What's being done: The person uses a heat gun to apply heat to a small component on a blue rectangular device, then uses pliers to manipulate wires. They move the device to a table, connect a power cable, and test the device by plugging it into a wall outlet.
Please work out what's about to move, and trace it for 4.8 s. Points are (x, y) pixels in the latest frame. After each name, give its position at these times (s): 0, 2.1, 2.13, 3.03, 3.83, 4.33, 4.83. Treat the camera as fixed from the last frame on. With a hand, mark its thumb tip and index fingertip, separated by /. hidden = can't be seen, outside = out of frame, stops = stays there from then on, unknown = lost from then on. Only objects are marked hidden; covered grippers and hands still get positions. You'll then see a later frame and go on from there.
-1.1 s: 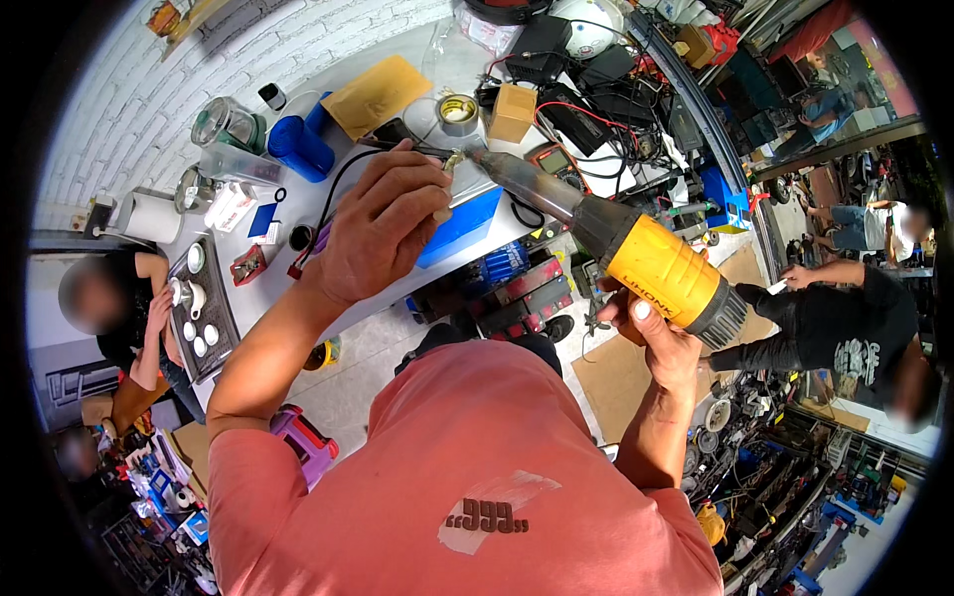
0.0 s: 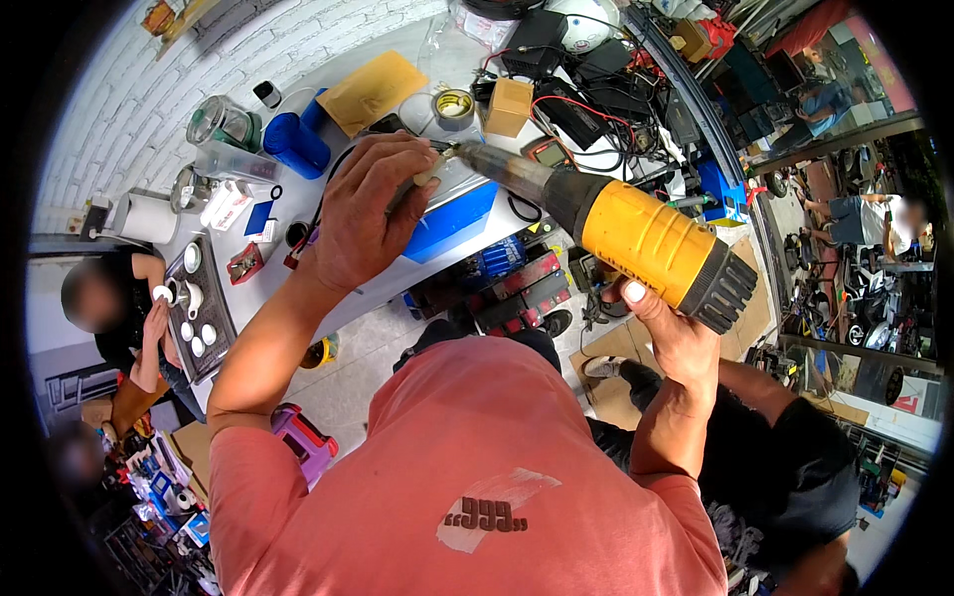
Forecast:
yellow and black heat gun: (626, 231) (680, 227) (680, 227) (670, 227) (664, 230) (658, 232) (655, 236)
translucent hot glue stick: (431, 168) (453, 132) (452, 132) (446, 158) (432, 181) (426, 182) (436, 169)
left hand: (430, 182)/(431, 158) (444, 135)/(458, 115) (442, 137)/(457, 117) (432, 192)/(446, 181) (433, 204)/(426, 184) (415, 188)/(423, 173) (433, 178)/(434, 159)
right hand: (622, 293)/(629, 256) (684, 284)/(676, 240) (684, 284)/(676, 240) (669, 286)/(667, 247) (665, 289)/(662, 247) (662, 291)/(659, 245) (658, 295)/(656, 249)

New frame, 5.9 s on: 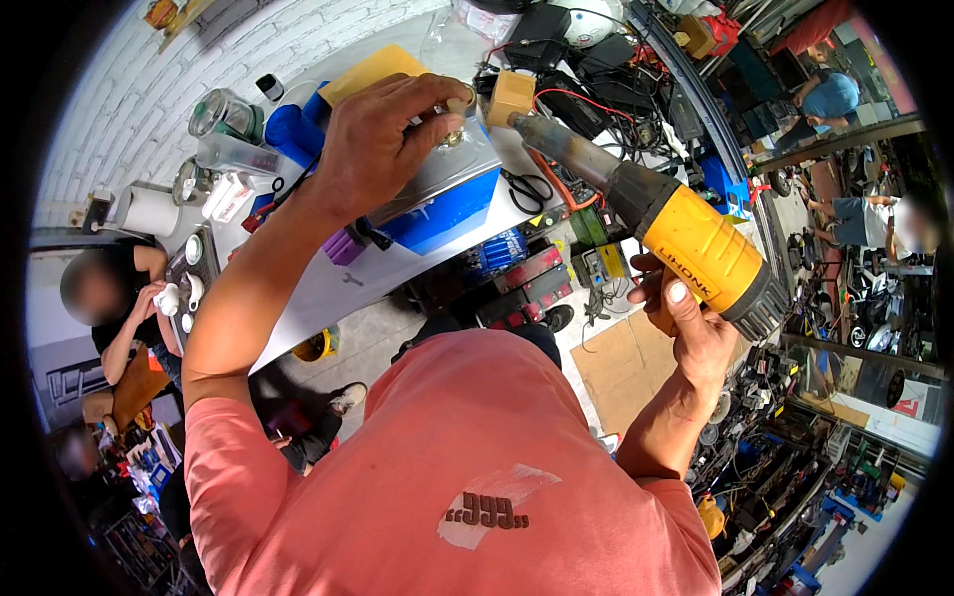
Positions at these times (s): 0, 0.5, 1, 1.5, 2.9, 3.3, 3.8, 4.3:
yellow and black heat gun: (677, 223) (639, 226) (633, 223) (645, 223) stops
translucent hot glue stick: (453, 116) (453, 116) (448, 121) (447, 150) (430, 155) (447, 157) (444, 152) (428, 158)
left hand: (452, 118)/(461, 99) (451, 117)/(461, 96) (444, 130)/(453, 106) (424, 189)/(435, 171) (403, 180)/(421, 166) (427, 191)/(444, 174) (422, 187)/(439, 170) (398, 198)/(423, 178)
right hand: (673, 283)/(670, 242) (639, 288)/(643, 251) (640, 283)/(640, 240) (650, 279)/(649, 239) (641, 288)/(648, 243) stops

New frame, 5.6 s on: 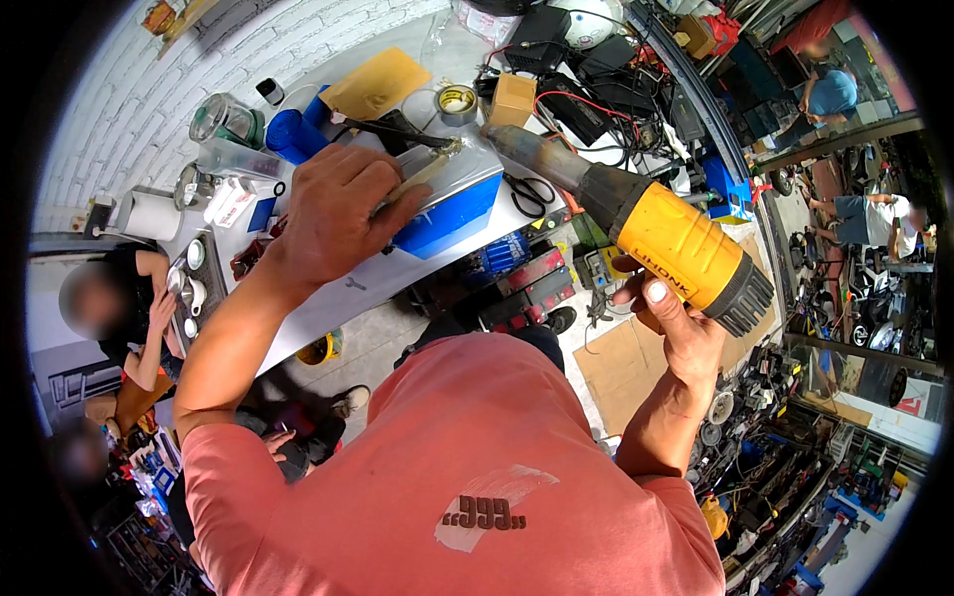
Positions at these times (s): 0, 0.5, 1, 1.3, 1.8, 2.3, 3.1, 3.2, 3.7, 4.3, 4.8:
yellow and black heat gun: (650, 223) (669, 228) (664, 235) (661, 236) (639, 237) (642, 232) (648, 233) (652, 234) (670, 243) (654, 228) (657, 231)
translucent hot glue stick: (416, 180) (437, 132) (456, 122) (458, 113) (462, 122) (462, 120) (462, 110) (464, 110) (470, 108) stops
left hand: (415, 194)/(391, 188) (443, 140)/(428, 119) (452, 103)/(427, 97) (457, 93)/(432, 91) (463, 99)/(424, 95) (467, 95)/(430, 92) (460, 97)/(442, 91) (459, 98)/(447, 90) (458, 94)/(461, 91) (455, 96)/(475, 86) (457, 99)/(488, 90)
right hand: (654, 281)/(651, 239) (667, 286)/(666, 243) (668, 288)/(662, 243) (662, 291)/(658, 247) (645, 292)/(642, 246) (646, 289)/(643, 243) (647, 290)/(646, 248) (648, 292)/(648, 252) (656, 302)/(664, 256) (653, 283)/(652, 239) unknown

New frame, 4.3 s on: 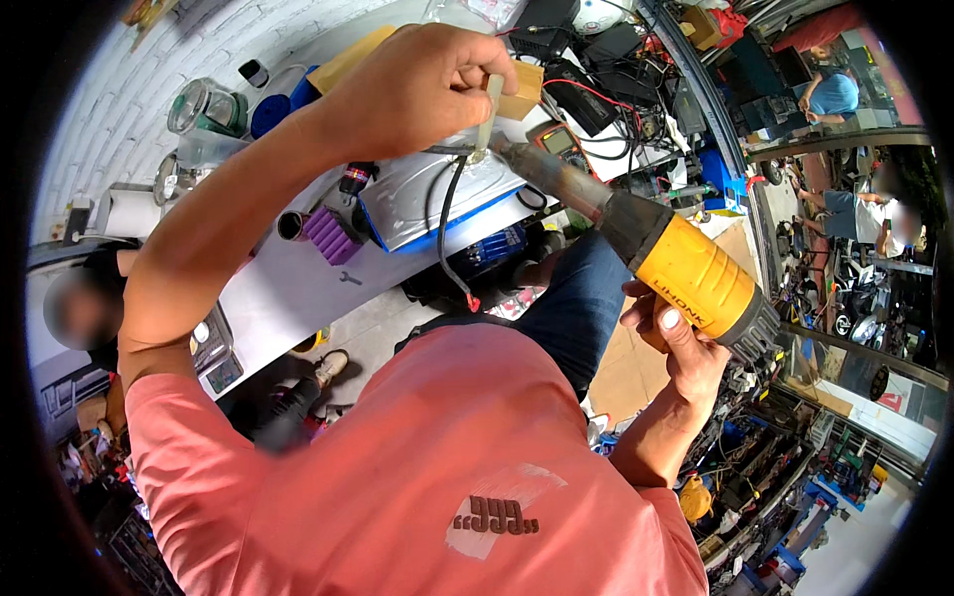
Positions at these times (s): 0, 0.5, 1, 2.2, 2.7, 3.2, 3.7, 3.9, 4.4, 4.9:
translucent hot glue stick: (489, 113) (493, 117) (486, 114) (501, 129) (484, 123) (482, 114) (475, 110) (459, 114) (440, 124) (427, 129)
left hand: (474, 103)/(496, 93) (476, 107)/(510, 99) (465, 99)/(496, 97) (494, 123)/(512, 118) (478, 115)/(479, 101) (483, 104)/(481, 99) (470, 102)/(497, 92) (450, 106)/(480, 92) (424, 122)/(450, 114) (407, 129)/(433, 117)

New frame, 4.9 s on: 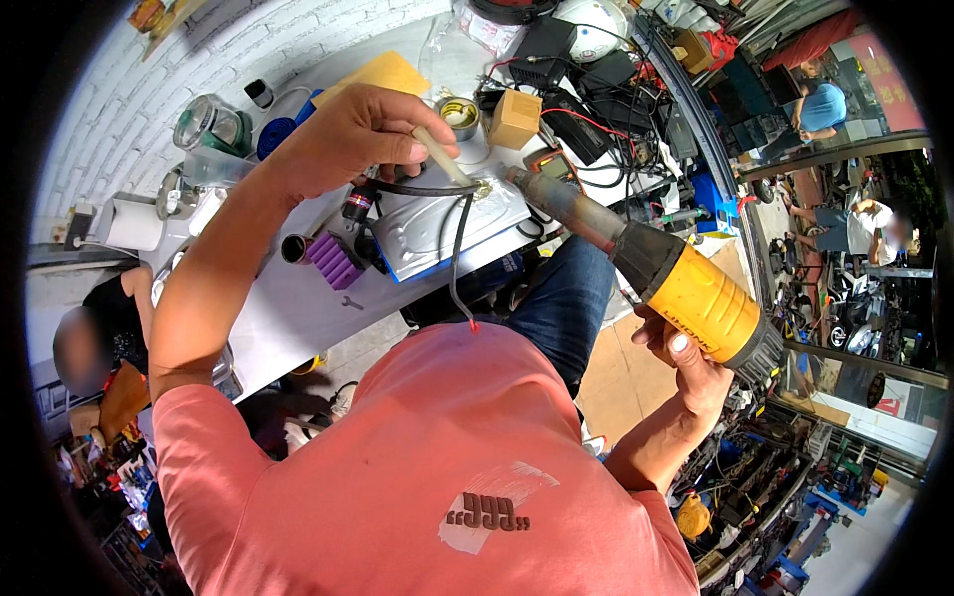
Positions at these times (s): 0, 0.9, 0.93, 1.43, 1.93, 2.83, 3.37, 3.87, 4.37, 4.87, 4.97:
yellow and black heat gun: (681, 282) (704, 197) (700, 193) (600, 204) (588, 176) (630, 191) (632, 206) (638, 210) (655, 202) (639, 215) (606, 201)
translucent hot glue stick: (441, 156) (435, 163) (433, 166) (433, 170) (437, 170) (438, 168) (448, 169) (448, 162) (454, 166) (443, 178) (441, 180)
black cable with yellow connector: (400, 189) (400, 189) (400, 189) (400, 189) (416, 204) (500, 212) (507, 209) (515, 212) (484, 206) (399, 225) (400, 222)
left hand: (422, 156)/(446, 145) (417, 167)/(444, 160) (417, 168)/(444, 161) (417, 180)/(433, 167) (428, 176)/(440, 162) (438, 186)/(448, 170) (440, 169)/(448, 159) (443, 154)/(444, 149) (457, 162)/(452, 157) (420, 179)/(419, 159) (416, 170)/(416, 157)
right hand: (676, 338)/(675, 284) (720, 266)/(719, 216) (715, 264)/(713, 214) (558, 268)/(544, 218) (557, 225)/(525, 197) (612, 217)/(575, 202) (607, 240)/(579, 218) (625, 243)/(585, 227) (640, 239)/(603, 220) (573, 264)/(575, 223) (538, 257)/(543, 231)

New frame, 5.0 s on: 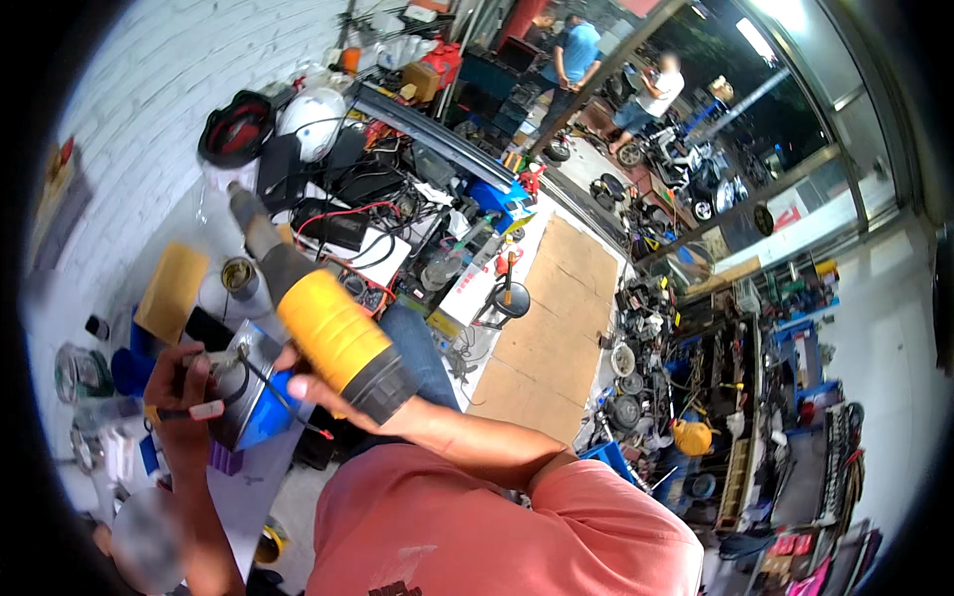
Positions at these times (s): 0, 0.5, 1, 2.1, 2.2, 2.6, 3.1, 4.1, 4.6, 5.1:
yellow and black heat gun: (317, 308) (296, 319) (310, 267) (305, 268) (304, 268) (301, 269) (299, 270) (313, 284) stops
translucent hot glue stick: (221, 359) (218, 354) (215, 348) (222, 359) (221, 361) (229, 356) (209, 355) (172, 309) (205, 353) (146, 349)
black cable with yellow connector: (216, 405) (241, 351) (266, 269) (262, 268) (263, 268) (260, 268) (259, 269) (276, 273) (280, 277) (281, 280)
left hand: (200, 363)/(198, 351) (205, 351)/(208, 345) (205, 341)/(207, 337) (221, 365)/(226, 346) (220, 369)/(226, 348) (220, 365)/(232, 342) (200, 364)/(205, 343) (155, 344)/(165, 324) (179, 355)/(204, 377) (134, 367)/(160, 375)
right hand: (290, 387)/(286, 363) (278, 396)/(267, 357) (300, 321)/(286, 307) (297, 320)/(283, 306) (296, 321)/(287, 307) (293, 322)/(284, 308) (293, 322)/(284, 308) (308, 339)/(295, 324) (310, 342)/(301, 326) (311, 346)/(301, 329)

